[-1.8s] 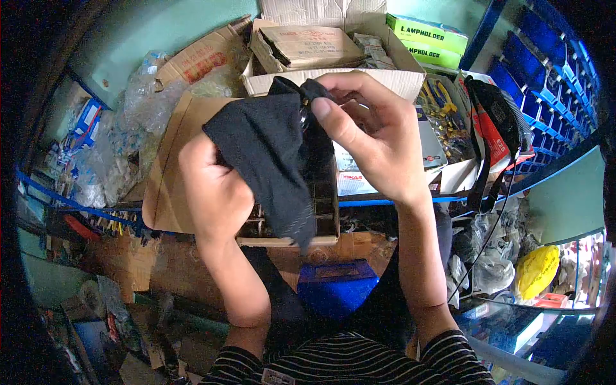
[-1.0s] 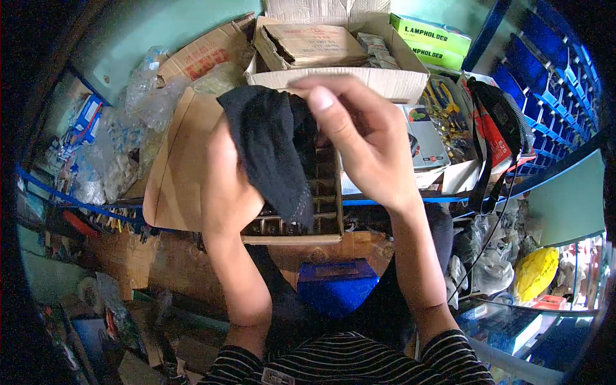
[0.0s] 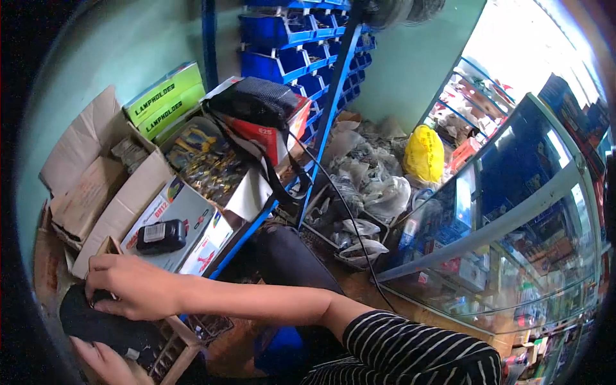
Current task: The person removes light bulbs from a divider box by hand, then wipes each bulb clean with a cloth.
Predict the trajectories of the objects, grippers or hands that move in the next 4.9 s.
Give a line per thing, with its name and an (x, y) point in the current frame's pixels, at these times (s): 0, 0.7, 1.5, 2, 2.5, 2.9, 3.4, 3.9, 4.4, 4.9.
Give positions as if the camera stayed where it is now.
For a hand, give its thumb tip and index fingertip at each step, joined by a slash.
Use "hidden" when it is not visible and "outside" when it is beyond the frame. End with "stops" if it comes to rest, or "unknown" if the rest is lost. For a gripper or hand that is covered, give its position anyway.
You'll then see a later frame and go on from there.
black cloth: (108, 327) (89, 311) (80, 350) hidden hidden (138, 376) (136, 384) outside (114, 328) (103, 333)
small clear light bulb: (84, 279) (89, 206) hidden hidden hidden hidden hidden hidden hidden hidden
small clear light bulb: hidden hidden hidden hidden (89, 317) (86, 318) (122, 369) (128, 367) hidden hidden
left hand: (90, 338)/(71, 326) (87, 325)/(69, 312) unknown
right hand: (106, 309)/(100, 296) (107, 210)/(104, 198) (156, 175)/(153, 168) (125, 329)/(119, 322) (90, 308)/(86, 300) (87, 306)/(83, 299) (116, 355)/(111, 350) (121, 356)/(119, 351) (86, 294)/(77, 284) (83, 287)/(80, 277)

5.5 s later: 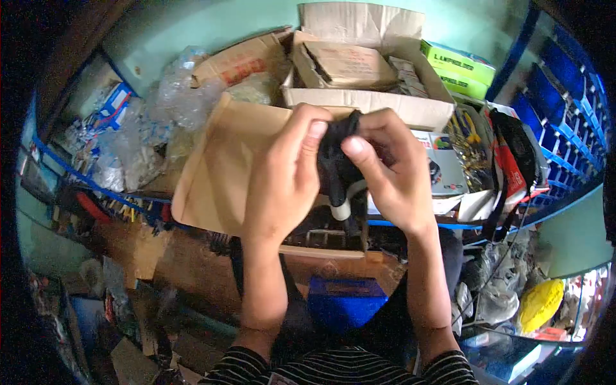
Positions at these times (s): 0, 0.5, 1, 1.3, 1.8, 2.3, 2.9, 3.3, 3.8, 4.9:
black cloth: (337, 166) (338, 174) (345, 170) (331, 175) (339, 173) (338, 176) (315, 172) (355, 176) (341, 180) (345, 182)
left hand: (324, 121)/(324, 123) (327, 127)/(325, 149) (321, 123)/(318, 131) (305, 116)/(322, 127) (338, 133)/(322, 114) (331, 136)/(324, 116) (251, 107)/(313, 126) (369, 146)/(351, 115) (327, 118)/(327, 136) (308, 109)/(316, 126)
right hand: (346, 142)/(356, 136) (358, 140)/(367, 136) (350, 154)/(362, 129) (346, 151)/(360, 130) (349, 138)/(351, 109) (350, 137)/(349, 143) (303, 175)/(317, 126) (374, 124)/(372, 122) (338, 150)/(345, 120) (351, 137)/(349, 114)

